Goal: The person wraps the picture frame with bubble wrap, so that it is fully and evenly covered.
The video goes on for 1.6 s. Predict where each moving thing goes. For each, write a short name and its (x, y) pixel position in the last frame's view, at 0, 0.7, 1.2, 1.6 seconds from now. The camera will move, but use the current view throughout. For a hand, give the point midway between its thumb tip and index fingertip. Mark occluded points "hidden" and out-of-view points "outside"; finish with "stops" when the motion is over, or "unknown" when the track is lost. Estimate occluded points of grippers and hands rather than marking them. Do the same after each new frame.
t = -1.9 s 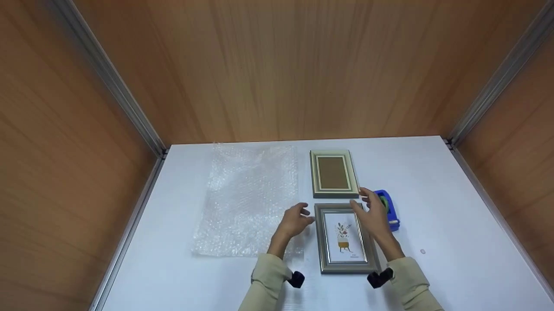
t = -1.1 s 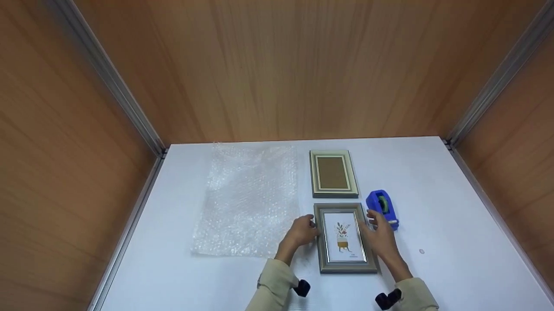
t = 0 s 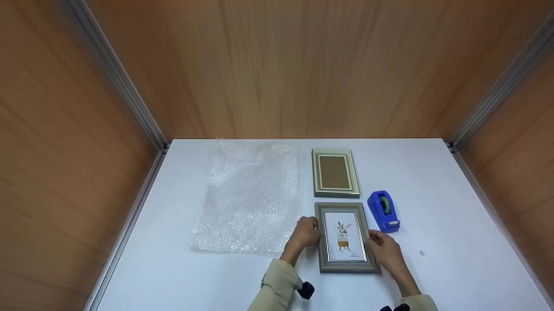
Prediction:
gray picture frame with plant print: (345, 237) (341, 224) (337, 214) (326, 204)
left hand: (315, 230) (312, 217) (306, 208) (295, 201)
right hand: (364, 235) (364, 226) (358, 215) (347, 204)

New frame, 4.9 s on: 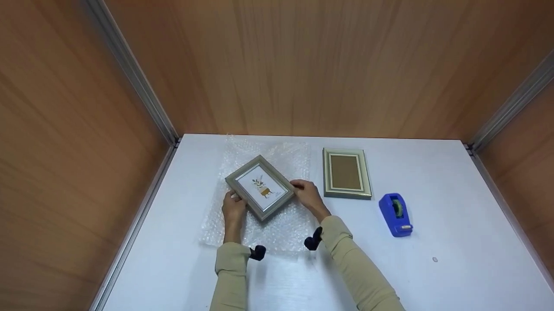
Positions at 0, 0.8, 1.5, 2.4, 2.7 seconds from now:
right hand: (287, 186) (286, 185) (286, 185) (307, 168) (303, 167)

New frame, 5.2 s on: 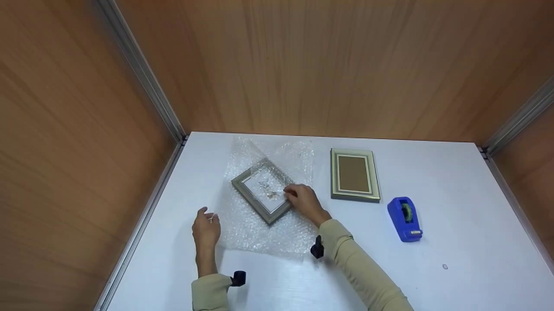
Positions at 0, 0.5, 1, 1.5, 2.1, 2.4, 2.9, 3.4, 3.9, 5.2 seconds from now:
left hand: (206, 213) (211, 218) (213, 210) (224, 208) (252, 201) (260, 202) (269, 204) stops
right hand: (280, 193) (281, 193) (281, 193) (281, 194) (281, 194) (282, 193) (283, 193) (290, 188) (304, 204) (288, 204)

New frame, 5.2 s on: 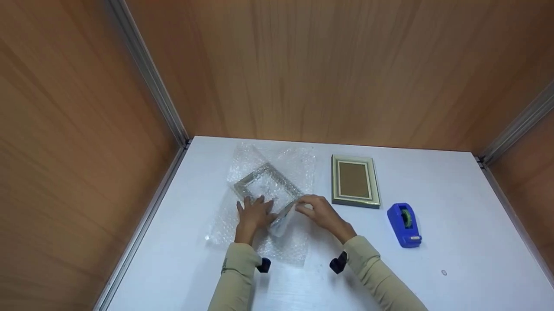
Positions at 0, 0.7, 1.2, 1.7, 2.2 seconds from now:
left hand: (271, 208) (259, 207) (253, 191) (232, 178) (228, 176)
right hand: (290, 207) (273, 194) stops

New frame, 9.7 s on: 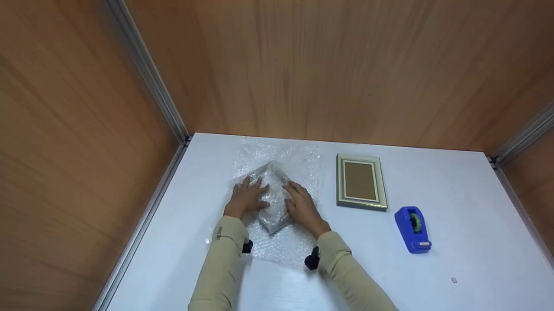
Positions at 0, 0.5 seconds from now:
right hand: (281, 193) (299, 194)

